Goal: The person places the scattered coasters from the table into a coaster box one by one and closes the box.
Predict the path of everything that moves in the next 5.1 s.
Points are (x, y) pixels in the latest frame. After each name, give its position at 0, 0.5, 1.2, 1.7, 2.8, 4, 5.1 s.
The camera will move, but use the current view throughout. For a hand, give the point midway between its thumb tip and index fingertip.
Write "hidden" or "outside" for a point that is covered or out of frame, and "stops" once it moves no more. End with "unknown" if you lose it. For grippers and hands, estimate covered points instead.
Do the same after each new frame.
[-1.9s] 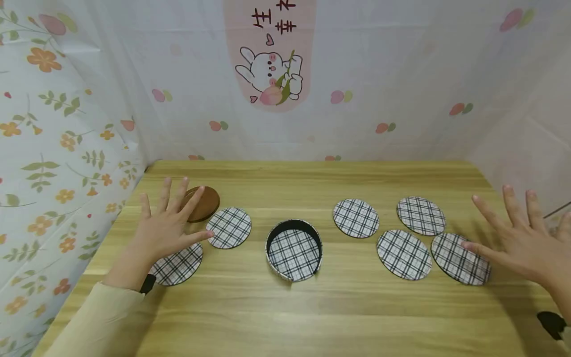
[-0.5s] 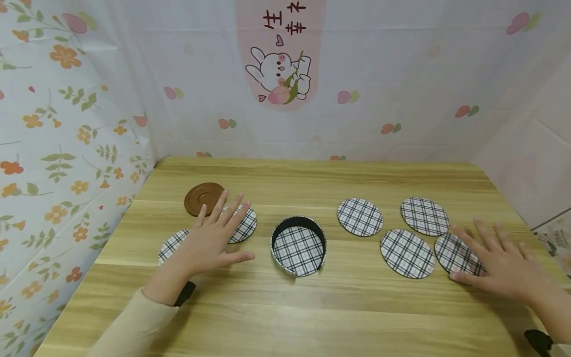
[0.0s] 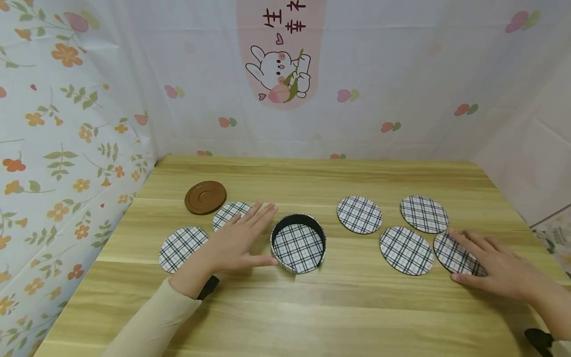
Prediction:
round black-and-white plaid coaster: (460, 256) (460, 256) (458, 256) (457, 253) (412, 234) (336, 225) (294, 240)
left hand: (279, 234) (288, 238) stops
right hand: (454, 252) (453, 257) (452, 258) (453, 254) (408, 238) (332, 232) (292, 248)

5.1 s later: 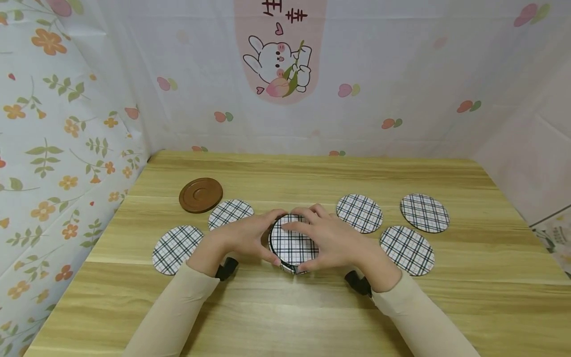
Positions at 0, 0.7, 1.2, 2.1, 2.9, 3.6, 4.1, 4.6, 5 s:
round black-and-white plaid coaster: (407, 250) (407, 250) (407, 250) (407, 250) (404, 250) (399, 249) (391, 248) (378, 246) (361, 243)
right hand: (292, 249) (313, 242) (367, 236) (396, 246) (400, 253) (395, 253) (386, 252) (374, 250) (359, 246)

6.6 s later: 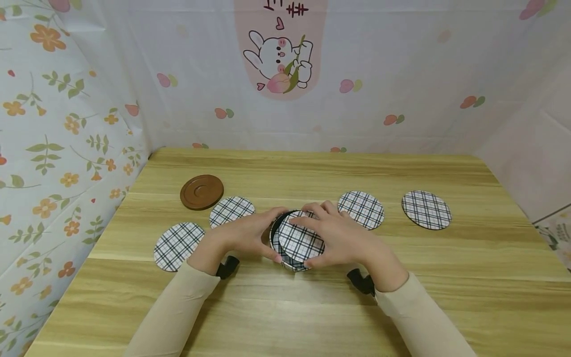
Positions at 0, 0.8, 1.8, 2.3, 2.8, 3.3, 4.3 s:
right hand: (300, 244) (293, 247) (318, 240) (339, 234) (356, 222) (358, 216) (358, 216)

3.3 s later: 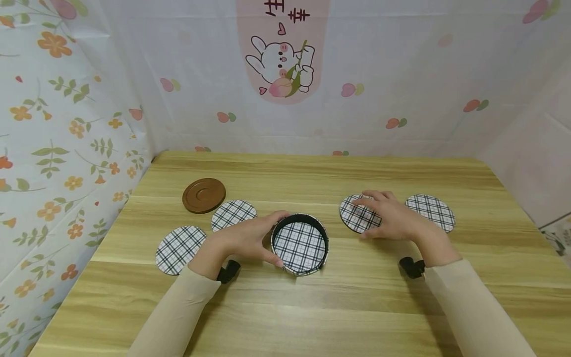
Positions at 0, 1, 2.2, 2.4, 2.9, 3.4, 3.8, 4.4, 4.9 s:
round black-and-white plaid coaster: (362, 214) (362, 214) (365, 215) (366, 216) (365, 218) (360, 220) (350, 222) (324, 230) (304, 237)
right hand: (360, 219) (360, 220) (364, 220) (364, 221) (365, 224) (362, 226) (352, 230) (325, 240) (306, 246)

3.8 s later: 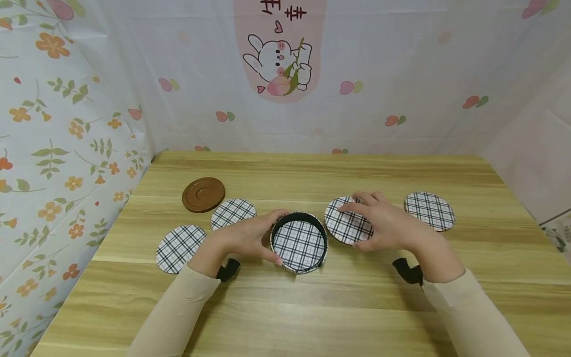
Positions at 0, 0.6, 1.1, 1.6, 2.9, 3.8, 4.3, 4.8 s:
round black-and-white plaid coaster: (349, 220) (322, 228) (302, 235) (296, 238) (299, 244) stops
right hand: (350, 228) (323, 238) (305, 245) (299, 249) (358, 230) (414, 211) (426, 212) (423, 214)

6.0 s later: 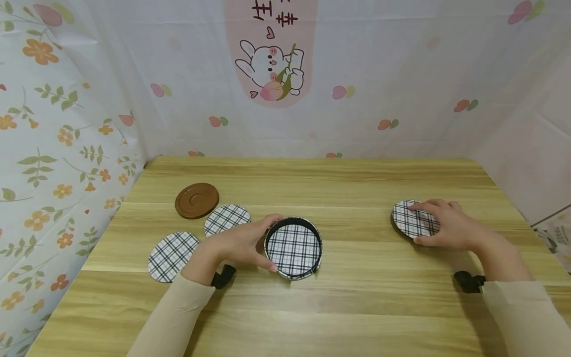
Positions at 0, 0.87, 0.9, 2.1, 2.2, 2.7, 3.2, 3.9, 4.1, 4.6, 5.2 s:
round black-and-white plaid coaster: (417, 220) (380, 221) (378, 221) (306, 237) (301, 241) (293, 245) stops
left hand: (284, 242) (284, 242) (284, 242) (284, 242) (284, 242) (285, 243) (284, 242) (284, 242) (283, 241) (258, 227) (236, 221)
right hand: (414, 225) (379, 227) (377, 227) (307, 247) (302, 249) (293, 256) (303, 246) (313, 241) stops

